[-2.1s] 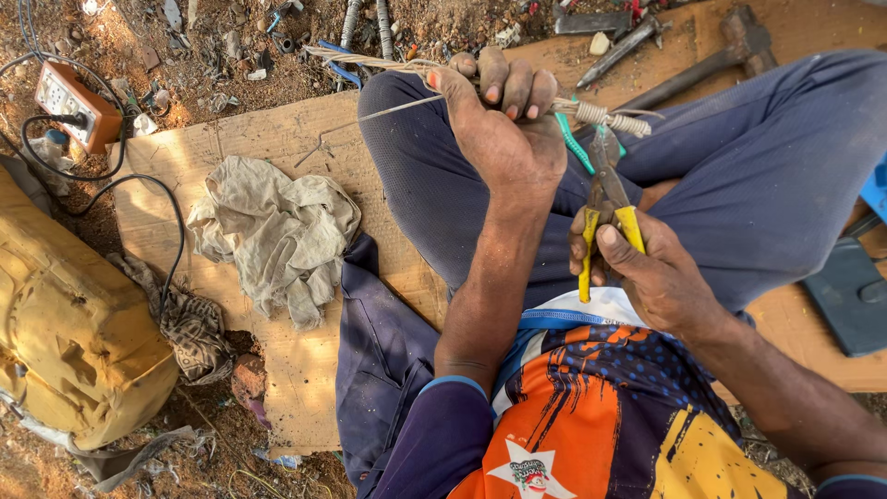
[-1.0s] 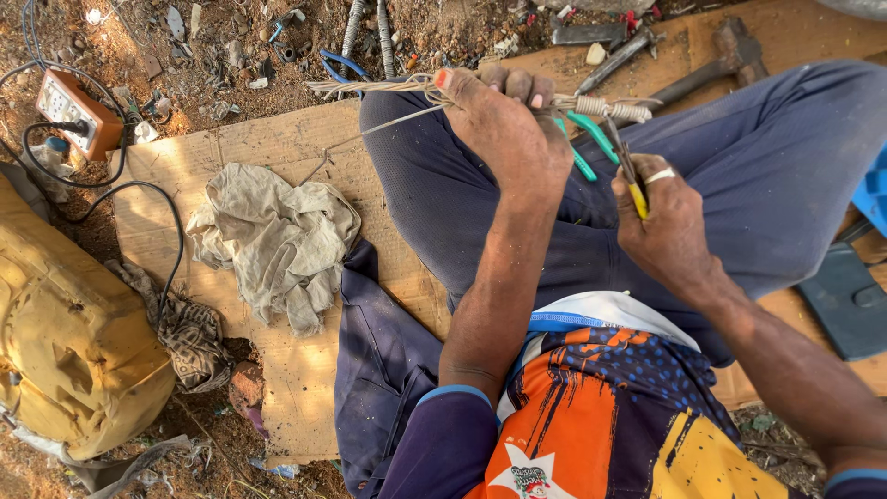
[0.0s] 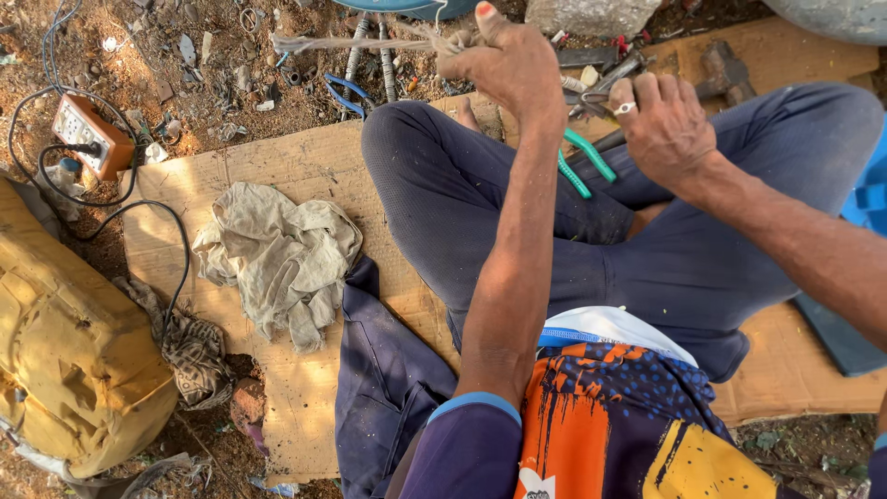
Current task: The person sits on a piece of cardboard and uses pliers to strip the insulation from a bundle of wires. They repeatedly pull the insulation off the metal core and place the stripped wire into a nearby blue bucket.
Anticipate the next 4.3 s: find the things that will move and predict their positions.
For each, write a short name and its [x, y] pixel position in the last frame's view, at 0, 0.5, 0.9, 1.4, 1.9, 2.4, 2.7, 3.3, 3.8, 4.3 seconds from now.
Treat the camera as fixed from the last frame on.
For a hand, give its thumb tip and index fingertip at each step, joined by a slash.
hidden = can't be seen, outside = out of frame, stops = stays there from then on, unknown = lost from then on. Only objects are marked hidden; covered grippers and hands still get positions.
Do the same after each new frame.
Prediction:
bundle of beige wires: [457, 50] [446, 23] [448, 51] [478, 67] [507, 76] [532, 102] [511, 113] [515, 44] [491, 45] [487, 104]
yellow-handled cutters: [603, 105] [607, 158] [569, 186] [554, 191] [568, 207] [566, 278] [583, 322] [571, 187] [582, 133] [582, 133]
left hand: [477, 12]/[483, 13] [453, 11]/outside [467, 39]/[459, 35] [487, 50]/[472, 57] [507, 50]/[493, 58] [506, 147]/[574, 82] [482, 142]/[518, 133] [534, 14]/[538, 0] [467, 3]/[463, 17] [504, 73]/[483, 78]
right hand: [630, 107]/[625, 85] [612, 197]/[588, 146] [591, 210]/[568, 180] [603, 200]/[562, 181] [585, 214]/[570, 199] [640, 260]/[586, 279] [651, 280]/[608, 324] [571, 187]/[587, 148] [647, 107]/[665, 81] [578, 134]/[577, 125]

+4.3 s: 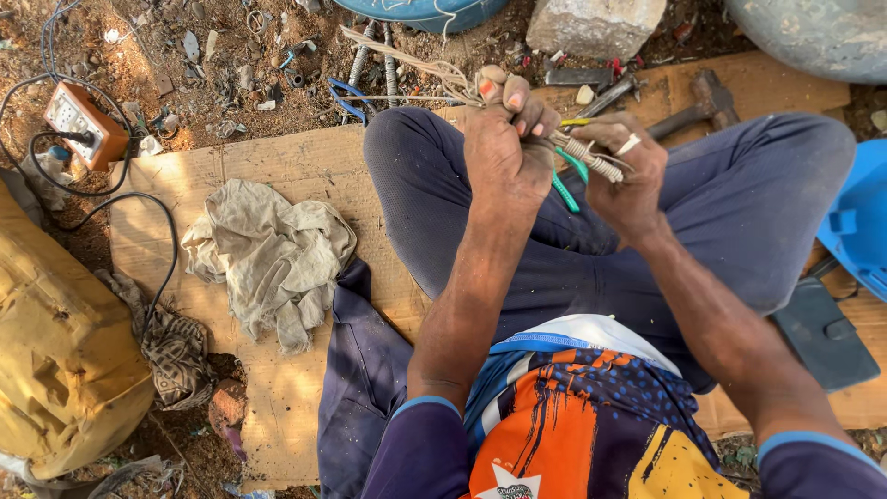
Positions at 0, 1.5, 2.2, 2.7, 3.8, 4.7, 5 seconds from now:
bundle of beige wires: [499, 111] [564, 75] [650, 74] [592, 110] [569, 128] [529, 123] [626, 81]
left hand: [516, 84]/[497, 87] [575, 89]/[595, 106] [655, 146]/[627, 79] [622, 140]/[620, 148] [677, 176]/[675, 173] [666, 151]/[660, 140] [551, 74]/[562, 55]
right hand: [583, 142]/[582, 133] [615, 189]/[619, 190] [646, 146]/[627, 167] [619, 200]/[605, 237] [595, 215]/[587, 252] [585, 208]/[581, 248] [648, 159]/[630, 194]

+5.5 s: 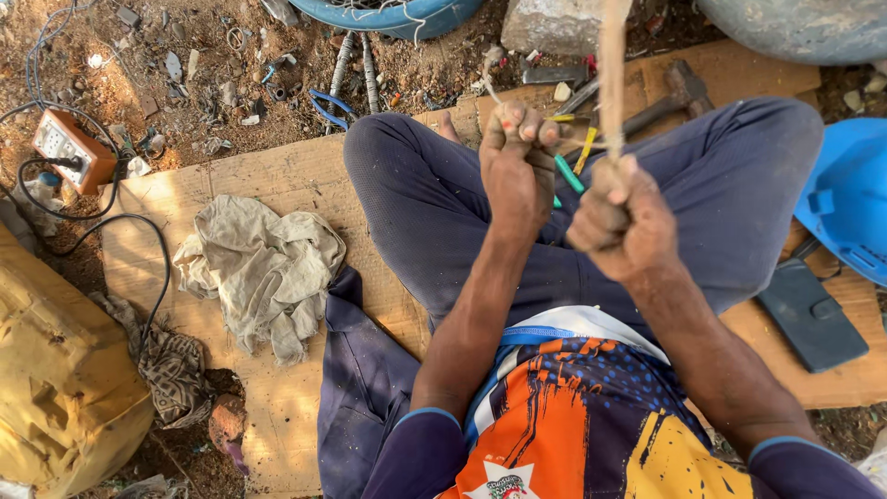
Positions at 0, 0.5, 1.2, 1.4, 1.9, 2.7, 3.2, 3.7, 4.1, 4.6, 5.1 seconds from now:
bundle of beige wires: [611, 90] [577, 86] [518, 121] [577, 74] [627, 48] [547, 48] [479, 124] [626, 43] [540, 103] [546, 114] [551, 93]
left hand: [528, 120]/[534, 121] [503, 82]/[513, 65] [654, 104]/[663, 98] [533, 75]/[549, 62] [557, 114]/[570, 119] [673, 149]/[656, 94] [567, 114]/[566, 127] [523, 95]/[532, 74] [538, 53]/[578, 7] [499, 55]/[589, 44] [533, 55]/[558, 75]
right hand: [636, 159]/[623, 203] [604, 167]/[596, 200] [568, 206]/[569, 248] [616, 159]/[606, 195] [646, 145]/[623, 175] [584, 180]/[595, 179] [540, 214]/[547, 250] [645, 155]/[628, 192] [593, 192]/[592, 228] [627, 79]/[606, 96] [642, 179]/[620, 186]

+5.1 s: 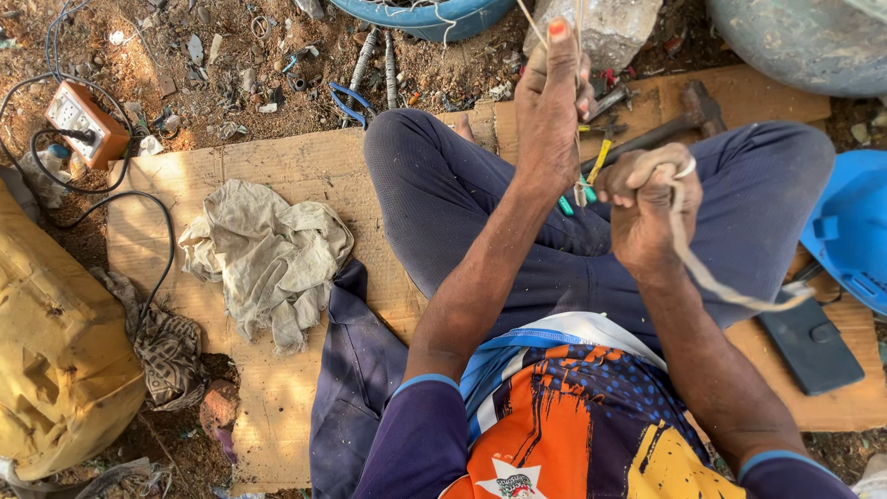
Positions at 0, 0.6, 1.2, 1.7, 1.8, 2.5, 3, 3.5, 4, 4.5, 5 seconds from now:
bundle of beige wires: [571, 90] [608, 123] [594, 129] [609, 137] [594, 141] [573, 99] [557, 133] [536, 117] [535, 141] [496, 93] [465, 105]
green-handled pliers: [574, 197] [574, 197] [574, 197] [574, 197] [574, 197] [574, 197] [574, 197] [574, 197] [574, 197] [553, 163] [605, 165]
left hand: [556, 52]/[578, 73] [617, 75]/[643, 72] [609, 94]/[606, 72] [572, 109]/[627, 75] [553, 101]/[621, 76] [579, 76]/[587, 91] [551, 107]/[578, 130] [517, 75]/[536, 97] [535, 115]/[555, 138] [463, 65]/[495, 82] [432, 66]/[462, 73]
right hand: [657, 180]/[634, 186] [651, 122]/[630, 143] [705, 111]/[685, 135] [703, 118]/[693, 136] [686, 120]/[677, 134] [597, 196]/[591, 213] [658, 83]/[666, 101] [589, 234]/[587, 248] [628, 80]/[629, 97] [538, 169]/[570, 143] [625, 152]/[602, 169]

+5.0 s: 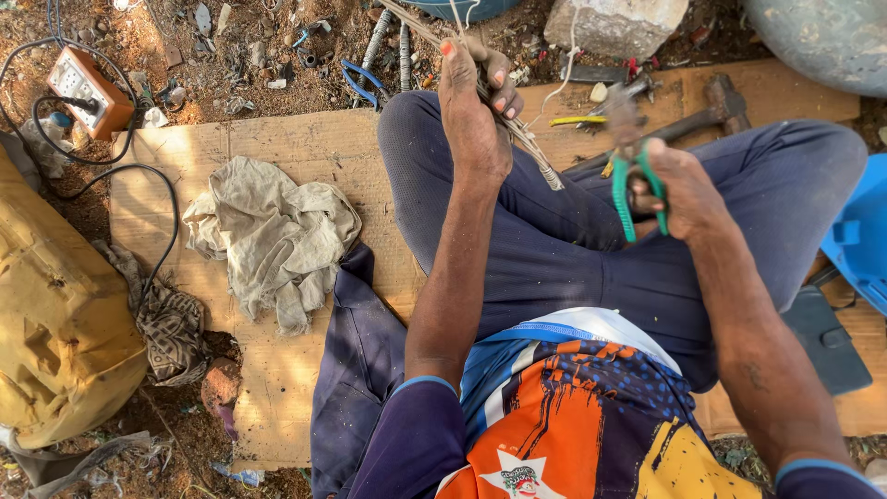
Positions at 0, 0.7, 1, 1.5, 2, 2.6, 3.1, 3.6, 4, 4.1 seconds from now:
bundle of beige wires: [485, 94] [519, 103] [513, 98] [521, 105] [535, 91] [547, 103] [552, 106] [556, 104] [531, 97] [531, 101]
green-handled pliers: [632, 164] [664, 194] [842, 172] [626, 186] [604, 166] [588, 167] [589, 174] [590, 178] [575, 177] [578, 185]
left hand: [451, 52]/[483, 60] [498, 64]/[521, 84] [495, 58]/[518, 79] [499, 56]/[521, 79] [506, 36]/[533, 50] [529, 41]/[558, 65] [537, 44]/[563, 62] [542, 47]/[573, 64] [522, 46]/[551, 67] [516, 49]/[543, 71]
right hand: [648, 148]/[622, 164] [660, 193]/[604, 191] [716, 222]/[747, 143] [605, 224]/[586, 195] [607, 216]/[605, 157] [582, 206]/[585, 178] [577, 211]/[573, 208] [571, 202]/[566, 211] [569, 204]/[570, 174] [577, 210]/[575, 165]

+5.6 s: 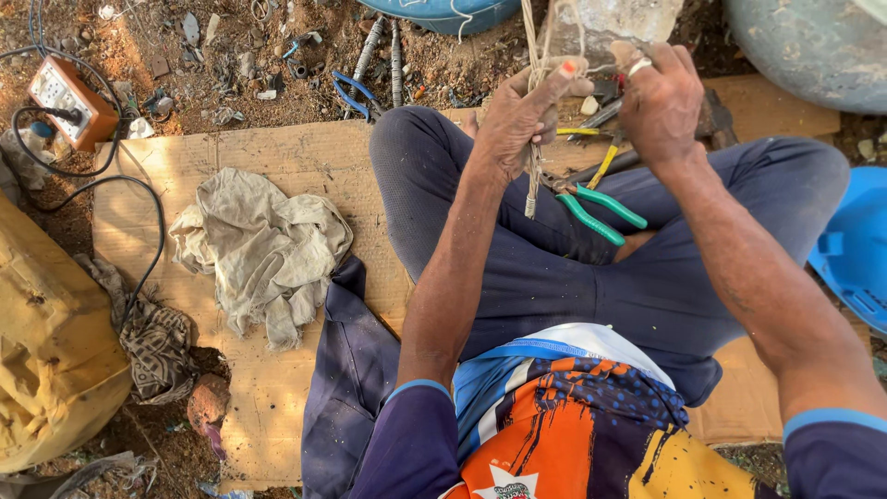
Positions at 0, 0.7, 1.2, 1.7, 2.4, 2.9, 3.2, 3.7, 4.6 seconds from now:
bundle of beige wires: [536, 111] [500, 114] [496, 102] [538, 105] [536, 110] [528, 123] [483, 121] [564, 104] [560, 118]
single bent wire strand: [582, 49] [613, 66] hidden hidden hidden hidden hidden hidden hidden
left hand: [562, 76]/[576, 76] [507, 87]/[531, 74] [460, 50]/[492, 31] [523, 86]/[537, 48] [528, 113]/[559, 97] [522, 107]/[553, 104] [462, 67]/[493, 62] [544, 74]/[574, 72] [551, 106]/[591, 111]
right hand: [641, 75]/[629, 67] outside [571, 59]/[545, 69] [584, 169]/[588, 173] [553, 210]/[563, 207] [558, 228]/[565, 233] [539, 268]/[550, 277] [591, 145]/[593, 131] [647, 39]/[610, 54]

